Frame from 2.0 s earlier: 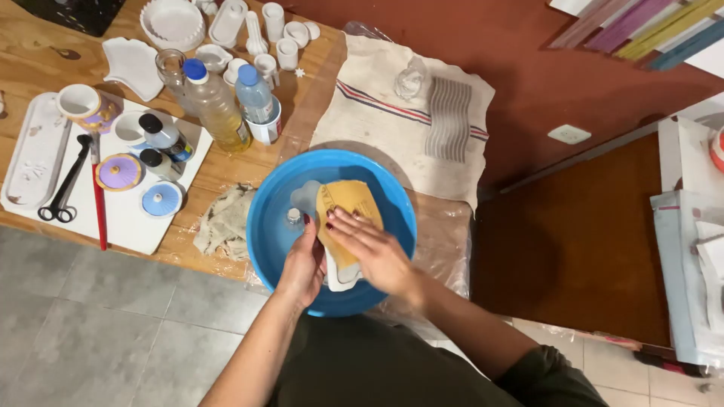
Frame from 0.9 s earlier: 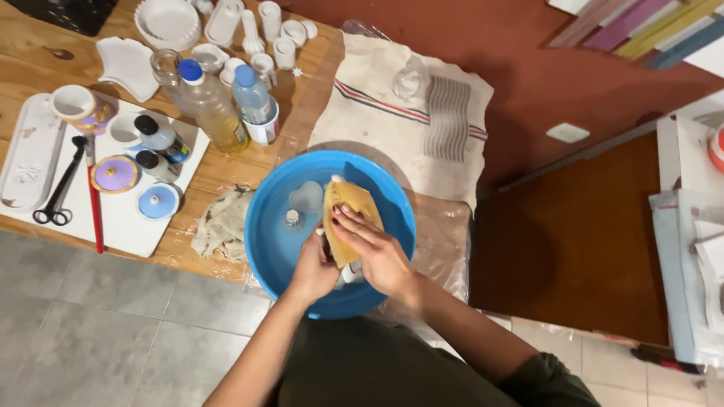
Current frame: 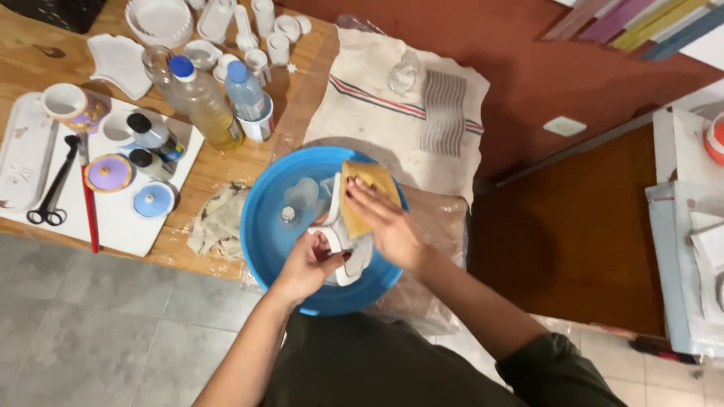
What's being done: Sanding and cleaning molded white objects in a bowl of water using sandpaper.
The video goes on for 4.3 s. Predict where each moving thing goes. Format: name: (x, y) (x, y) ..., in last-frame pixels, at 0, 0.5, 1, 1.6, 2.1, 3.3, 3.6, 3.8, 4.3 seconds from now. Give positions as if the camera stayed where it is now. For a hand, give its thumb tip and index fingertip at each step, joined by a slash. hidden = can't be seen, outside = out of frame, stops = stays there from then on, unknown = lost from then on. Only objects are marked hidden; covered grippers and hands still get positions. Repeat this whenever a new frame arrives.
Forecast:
white ginkgo-leaf shaped dish: (340, 234) (342, 249) (329, 218) (327, 208) (322, 216) (324, 215) (293, 218) (292, 218) (326, 219)
black sandpaper sheet with yellow backing: (369, 197) (362, 201) (374, 222) (356, 229) (367, 242) (397, 212) (427, 234) (442, 239) (442, 239)
left hand: (346, 258)/(338, 215) (344, 261)/(335, 219) (314, 225)/(322, 215) (313, 220)/(324, 210) (299, 216)/(310, 206) (298, 214)/(311, 201) (269, 220)/(275, 209) (266, 211)/(280, 202) (294, 207)/(320, 203)
right hand: (372, 225)/(346, 205) (373, 230)/(340, 211) (383, 244)/(354, 231) (361, 261)/(335, 237) (368, 267)/(341, 249) (396, 218)/(380, 200) (439, 248)/(422, 226) (436, 248)/(433, 220) (372, 194)/(357, 194)

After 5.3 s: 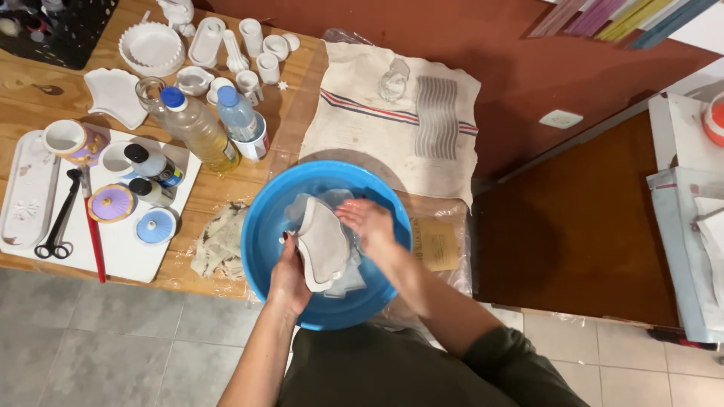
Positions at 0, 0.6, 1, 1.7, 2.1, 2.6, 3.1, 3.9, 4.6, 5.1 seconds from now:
white ginkgo-leaf shaped dish: (322, 242) (331, 253) (317, 252) (336, 249) (336, 228) (311, 226) (307, 231) (316, 239) (343, 250) (347, 250)
left hand: (290, 233)/(314, 227) (296, 235)/(319, 225) (271, 241)/(303, 231) (311, 236)/(318, 234) (333, 259)/(327, 239) (310, 241)/(299, 224) (308, 257)/(299, 235) (310, 262)/(303, 241) (324, 252)/(323, 246) (322, 251)/(301, 239)
right hand: (363, 201)/(348, 202) (337, 212)/(343, 197) (362, 205)/(348, 211) (352, 204)/(352, 201) (360, 224)/(350, 217) (342, 257)/(341, 246) (387, 263)/(376, 246) (431, 270)/(420, 247) (432, 273)/(431, 220) (433, 271)/(426, 238)

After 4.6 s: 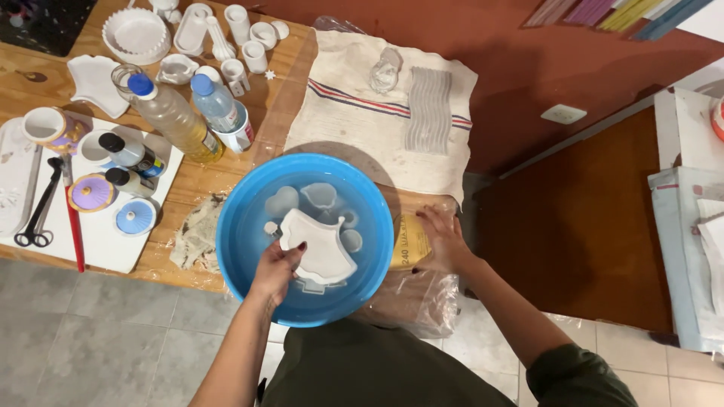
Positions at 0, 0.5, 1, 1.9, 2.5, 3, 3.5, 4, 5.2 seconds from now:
white ginkgo-leaf shaped dish: (318, 246) (323, 246) (334, 252) (316, 278) (316, 278) (316, 278) (316, 278) (316, 278) (269, 219)
black sandpaper sheet with yellow backing: (412, 241) (412, 238) (426, 207) (339, 238) (325, 243) (336, 243) (333, 238) (349, 230) (345, 219)
narrow black sandpaper strip: hidden hidden hidden hidden (438, 188) (397, 248) stops
left hand: (304, 247)/(303, 240) (302, 246)/(281, 232) (302, 253)/(286, 240) (321, 215)/(314, 218) (313, 243)/(314, 241) (320, 210)/(315, 203) (323, 216)/(326, 222) (282, 250)/(276, 249) (271, 244)/(288, 210)
right hand: (416, 270)/(417, 216) (418, 269)/(411, 234) (447, 213)/(443, 201) (321, 194)/(328, 195) (429, 151)/(436, 150) (340, 256)/(339, 247) (331, 260)/(330, 252) (352, 215)/(346, 216) (345, 228)/(338, 216)

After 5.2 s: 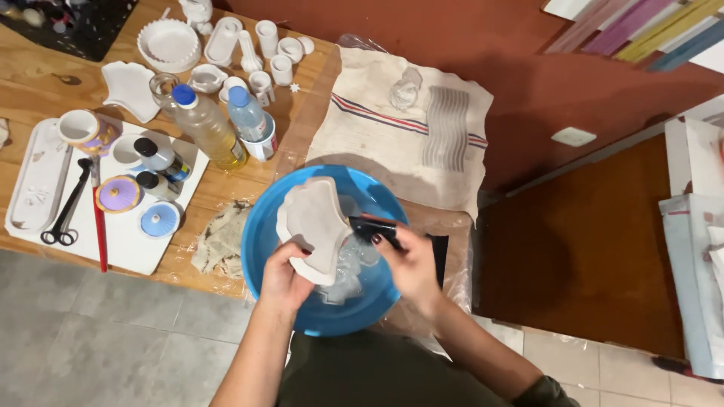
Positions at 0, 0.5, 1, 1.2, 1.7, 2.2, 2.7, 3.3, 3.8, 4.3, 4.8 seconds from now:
white ginkgo-leaf shaped dish: (313, 227) (305, 232) (304, 213) (306, 212) (305, 205) (304, 213) (294, 207) (291, 215) (303, 216) (304, 221) (312, 226)
black sandpaper sheet with yellow backing: (373, 230) (344, 229) (340, 217) (342, 212) (341, 230) (342, 240) (383, 218) (386, 210) (356, 227) (358, 244) (354, 240)
left hand: (302, 251)/(317, 219) (310, 241)/(318, 207) (317, 239)/(311, 195) (317, 235)/(307, 193) (319, 227)/(305, 186) (322, 232)/(299, 193) (297, 232)/(294, 187) (291, 231)/(302, 195) (310, 235)/(316, 196) (302, 236)/(320, 210) (306, 238)/(327, 214)
right hand: (375, 238)/(368, 226) (357, 256)/(349, 251) (353, 246)/(351, 246) (352, 243)/(348, 236) (356, 250)/(352, 247) (357, 259)/(353, 254) (389, 232)/(396, 239) (387, 213)/(414, 214) (357, 241)/(355, 219) (356, 248)/(348, 231) (350, 256)/(343, 237)

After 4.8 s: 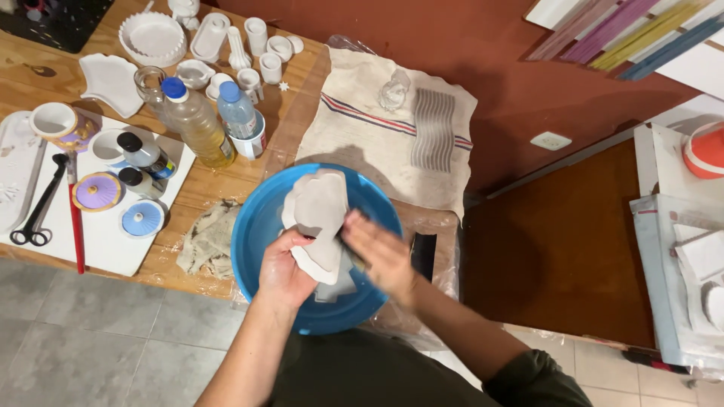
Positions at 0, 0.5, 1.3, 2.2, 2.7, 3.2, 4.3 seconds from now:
white ginkgo-leaf shaped dish: (317, 220) (322, 219) (317, 224) (329, 235) (294, 208) (300, 218) (304, 223)
black sandpaper sheet with yellow backing: (353, 237) (343, 267) (355, 243) (392, 188) (358, 207) hidden (336, 239)
left hand: (304, 235)/(325, 211) (306, 231)/(321, 215) (304, 234)/(321, 217) (313, 238)/(334, 217) (301, 215)/(304, 196) (290, 215)/(310, 206) (302, 225)/(324, 216)
right hand: (348, 253)/(342, 234) (350, 261)/(340, 248) (362, 254)/(344, 241) (396, 189)/(381, 175) (365, 205)/(350, 199) (368, 234)/(358, 214) (352, 262)/(334, 240)

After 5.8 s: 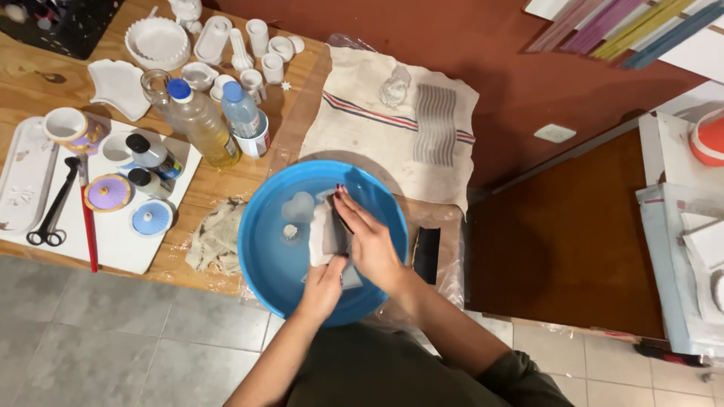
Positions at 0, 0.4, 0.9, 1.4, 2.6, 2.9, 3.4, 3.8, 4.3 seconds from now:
white ginkgo-leaf shaped dish: (325, 230) (320, 230) (324, 229) (318, 233) (340, 224) (319, 230) (352, 236) (335, 243) (335, 238)
black sandpaper sheet with yellow backing: (342, 222) (326, 235) (327, 236) (434, 195) (429, 245) stops
left hand: (342, 257)/(338, 229) (339, 254)/(326, 217) (339, 250)/(327, 215) (326, 257)/(321, 224) (288, 216)/(323, 208) (269, 217)/(314, 208) (292, 222)/(325, 211) (294, 220)/(334, 222) (309, 231)/(316, 226)
right hand: (358, 229)/(337, 200) (348, 246)/(322, 229) (351, 252)/(320, 233) (440, 205)/(442, 190) (322, 245)/(318, 213) (355, 219)/(358, 209) (312, 241)/(302, 217) (367, 258)/(353, 247) (362, 230)/(362, 221)

